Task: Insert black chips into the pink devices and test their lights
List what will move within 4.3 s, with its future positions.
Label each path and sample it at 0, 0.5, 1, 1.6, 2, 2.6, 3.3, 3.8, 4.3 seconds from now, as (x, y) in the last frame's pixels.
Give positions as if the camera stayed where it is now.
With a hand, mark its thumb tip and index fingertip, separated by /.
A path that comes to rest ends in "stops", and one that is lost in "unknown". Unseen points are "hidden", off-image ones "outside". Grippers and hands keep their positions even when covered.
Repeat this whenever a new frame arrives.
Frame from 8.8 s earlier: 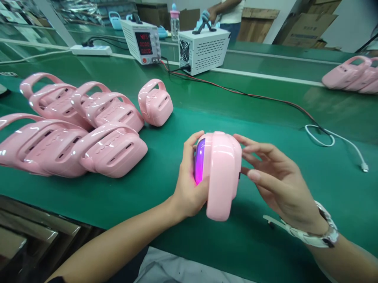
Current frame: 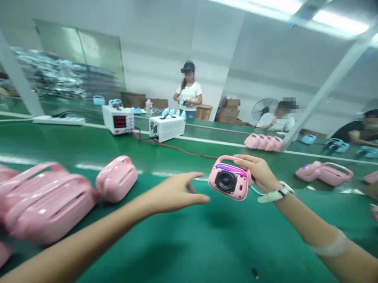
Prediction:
pink speaker with handle: (229, 178) (251, 177) (276, 176) (276, 176) (276, 176) (276, 176) (276, 176) hidden hidden
pink speaker with handle: (117, 179) (142, 209) (180, 255) (185, 268) outside outside outside outside outside
small black chip: hidden hidden (264, 274) (215, 272) (209, 273) outside hidden hidden hidden

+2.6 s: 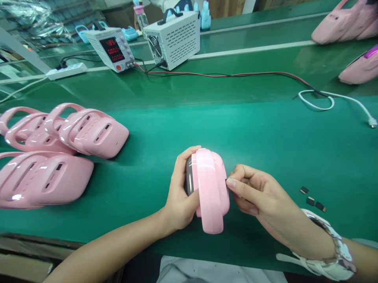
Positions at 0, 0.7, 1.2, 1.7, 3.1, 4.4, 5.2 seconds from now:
left hand: (212, 183)/(199, 151) (212, 186)/(206, 151) (212, 182)/(205, 151) (219, 192)/(208, 153) (219, 195)/(210, 154) (219, 197)/(208, 153) unknown
right hand: (224, 178)/(233, 188) (226, 193)/(239, 174) (224, 190)/(244, 180) (225, 192)/(245, 183) (226, 186)/(241, 185) (224, 192)/(241, 188) (225, 188)/(228, 184)

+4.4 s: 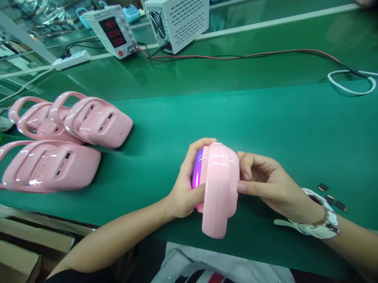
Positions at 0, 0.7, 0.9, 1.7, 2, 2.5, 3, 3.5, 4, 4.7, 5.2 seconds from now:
right hand: (232, 187)/(251, 183) (233, 183)/(236, 179) (233, 183)/(235, 186) (231, 186)/(236, 186) (233, 184)/(238, 187) (233, 184)/(238, 187) (234, 183)/(239, 188) (233, 186)/(240, 189) (233, 186)/(241, 183) (234, 188)/(244, 186) (235, 188)/(246, 186)

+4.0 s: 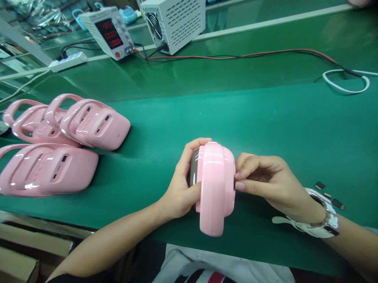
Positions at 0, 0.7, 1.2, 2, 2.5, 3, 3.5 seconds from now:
right hand: (231, 186)/(239, 183) (232, 188)/(242, 186) (233, 188)/(243, 186) (233, 189)/(244, 187) (232, 189)/(243, 186) (232, 188)/(245, 187) (233, 191)/(247, 191)

